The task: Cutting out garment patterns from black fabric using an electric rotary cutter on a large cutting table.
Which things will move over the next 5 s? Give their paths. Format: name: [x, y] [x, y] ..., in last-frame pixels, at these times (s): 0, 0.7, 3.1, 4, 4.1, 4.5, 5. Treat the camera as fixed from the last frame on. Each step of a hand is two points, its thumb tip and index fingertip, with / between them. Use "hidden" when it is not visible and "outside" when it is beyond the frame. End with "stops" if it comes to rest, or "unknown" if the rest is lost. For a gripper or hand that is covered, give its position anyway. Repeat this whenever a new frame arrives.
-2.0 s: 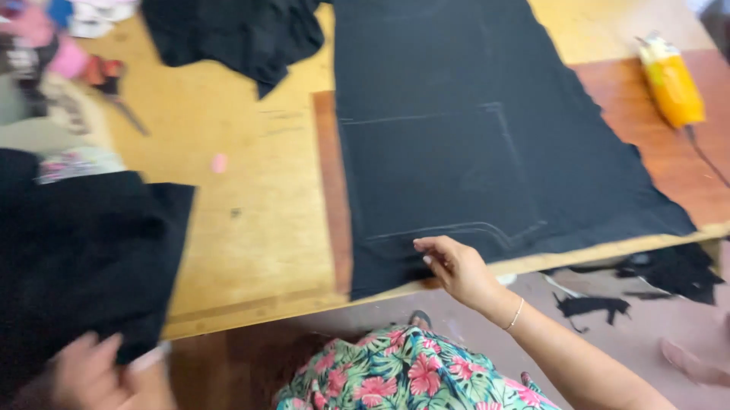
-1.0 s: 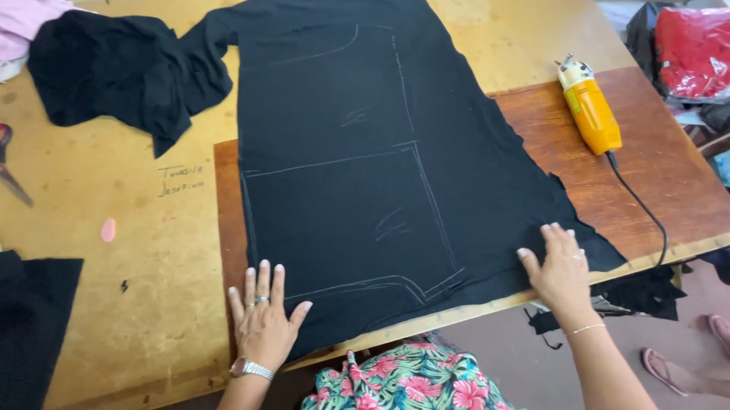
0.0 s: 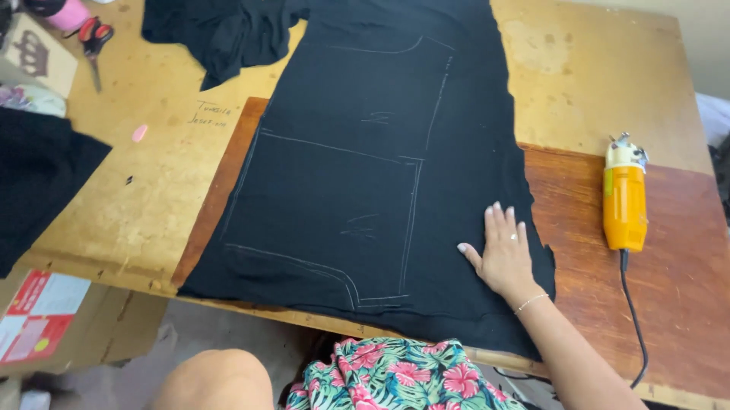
yellow electric rotary cutter: [625, 199] [625, 199] hidden [495, 382] [495, 388] [465, 378] [458, 362]
large chalk-marked black fabric: [382, 165] [382, 165] [385, 204] [379, 200] [379, 196] [393, 198] [396, 196]
right hand: [467, 243]/[495, 206] [464, 255]/[483, 224] unknown

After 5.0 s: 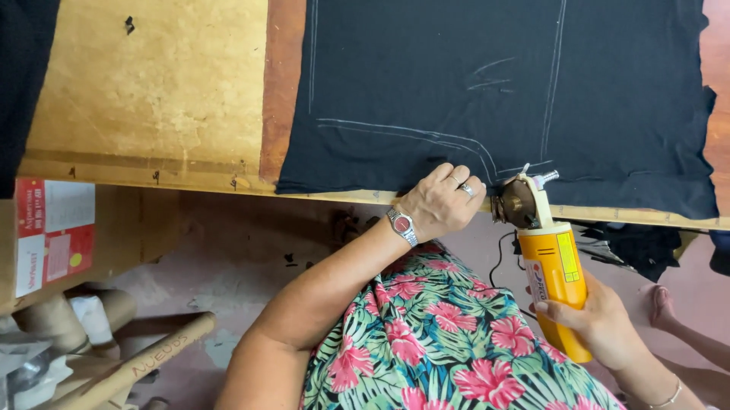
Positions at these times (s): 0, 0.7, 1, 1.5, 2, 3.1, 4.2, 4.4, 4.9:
yellow electric rotary cutter: [551, 271] [556, 258] [557, 256] [544, 261] [507, 262] [404, 234] [483, 306] [549, 322] [623, 310]
large chalk-marked black fabric: [502, 85] [515, 97] [524, 105] [528, 115] [522, 114] [525, 95] [517, 96] stops
small black fabric offcut: hidden hidden hidden hidden hidden hidden [214, 165] [101, 145] [244, 109]
left hand: [472, 181]/[472, 189] [473, 196]/[473, 202] [470, 206]/[470, 211] [442, 228]/[441, 239] [414, 255]/[411, 263] [385, 306]/[383, 301] [224, 233]/[229, 239] [159, 178]/[149, 166] [458, 293]/[489, 265]
right hand: [540, 301]/[544, 282] [542, 290]/[548, 269] [547, 290]/[554, 267] [534, 299]/[543, 267] [500, 306]/[510, 266] [404, 281]/[412, 242] [478, 367]/[461, 283] [552, 370]/[522, 307] [640, 349]/[596, 302]

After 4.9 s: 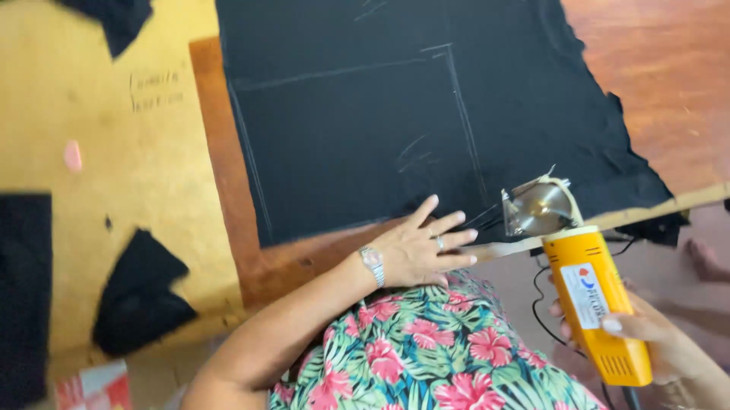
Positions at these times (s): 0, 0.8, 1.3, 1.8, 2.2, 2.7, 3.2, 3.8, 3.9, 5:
yellow electric rotary cutter: [587, 287] [525, 333] [474, 310] [441, 255] [443, 247] [444, 255] [448, 237] [461, 225] [466, 222] [545, 271]
left hand: [447, 283]/[471, 254] [395, 185]/[393, 183] [382, 166]/[384, 161] [386, 153]/[395, 142] [387, 157]/[399, 145] stops
right hand: [604, 316]/[566, 285] [528, 349]/[502, 320] [458, 321]/[459, 312] [417, 246]/[433, 260] [421, 236]/[440, 255] [421, 244]/[441, 263] [425, 228]/[443, 246] [442, 215]/[458, 236] [447, 213]/[463, 231] [528, 278]/[523, 278]

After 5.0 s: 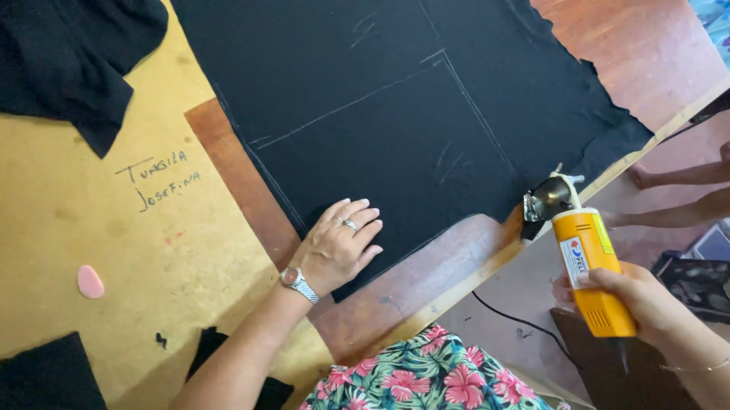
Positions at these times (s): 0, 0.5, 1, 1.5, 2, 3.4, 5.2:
yellow electric rotary cutter: [586, 260] [609, 245] [606, 253] [597, 243] [579, 212] [502, 87] hidden
left hand: [379, 246]/[383, 227] [502, 242]/[496, 224] [516, 204]/[514, 214] [510, 203]/[509, 217] [506, 206]/[503, 220] [512, 197]/[505, 208] [512, 219]/[503, 232]
right hand: [580, 279]/[565, 271] [621, 272]/[606, 263] [615, 279]/[613, 270] [604, 270]/[606, 255] [583, 241]/[593, 231] [500, 108]/[509, 103] unknown

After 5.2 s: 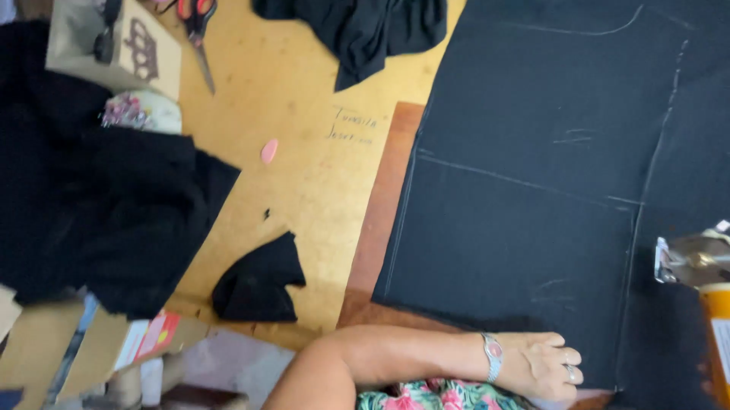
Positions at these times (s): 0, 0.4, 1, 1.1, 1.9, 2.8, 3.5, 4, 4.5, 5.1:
yellow electric rotary cutter: hidden hidden outside outside [375, 399] [382, 356] [387, 332] [386, 326] [387, 286] [394, 221]
left hand: [572, 385]/[552, 386] [417, 344]/[411, 343] [342, 287]/[338, 298] [333, 281]/[328, 293] [334, 271]/[323, 286] [333, 266]/[326, 282] [335, 259]/[324, 277] [366, 276]/[359, 287] [358, 273]/[351, 287] [359, 278]/[357, 287]

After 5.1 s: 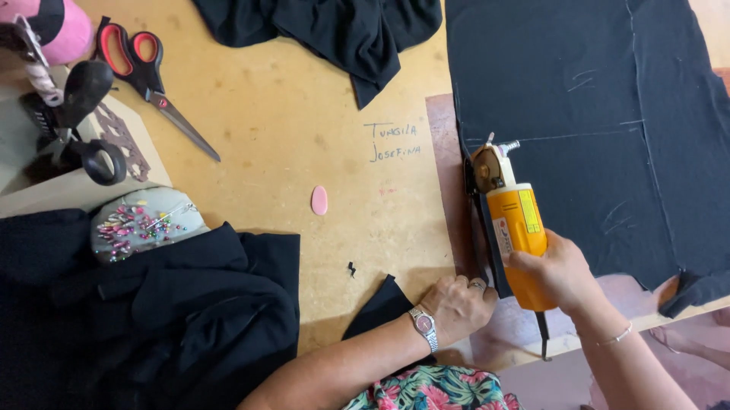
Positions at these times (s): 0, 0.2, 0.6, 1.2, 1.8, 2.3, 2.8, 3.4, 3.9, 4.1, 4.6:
yellow electric rotary cutter: [517, 228] [511, 209] [487, 160] [699, 350] outside outside outside outside outside stops
large chalk-marked black fabric: [599, 137] [599, 137] [599, 137] [599, 137] [599, 137] [599, 137] [596, 132] [584, 107] [583, 105] [567, 111] [572, 194]
small black fabric offcut: [380, 310] [380, 310] [380, 310] [380, 310] [354, 333] [360, 309] stops
thin black fabric strip: [473, 233] [473, 229] [469, 234] [419, 245] [340, 217] stops
left hand: [480, 292]/[481, 301] [480, 291]/[480, 300] [483, 311]/[482, 309] [388, 258]/[391, 266] [453, 315]/[409, 282] [562, 296]/[556, 282] [633, 227]/[625, 230] [590, 143]/[582, 109] [549, 140]/[556, 140] [541, 149]/[546, 158] [593, 307]/[593, 290]
right hand: [506, 255]/[516, 250] [500, 236]/[510, 231] [483, 190]/[480, 181] [712, 368]/[657, 334] outside outside outside outside outside [708, 240]/[718, 229] outside

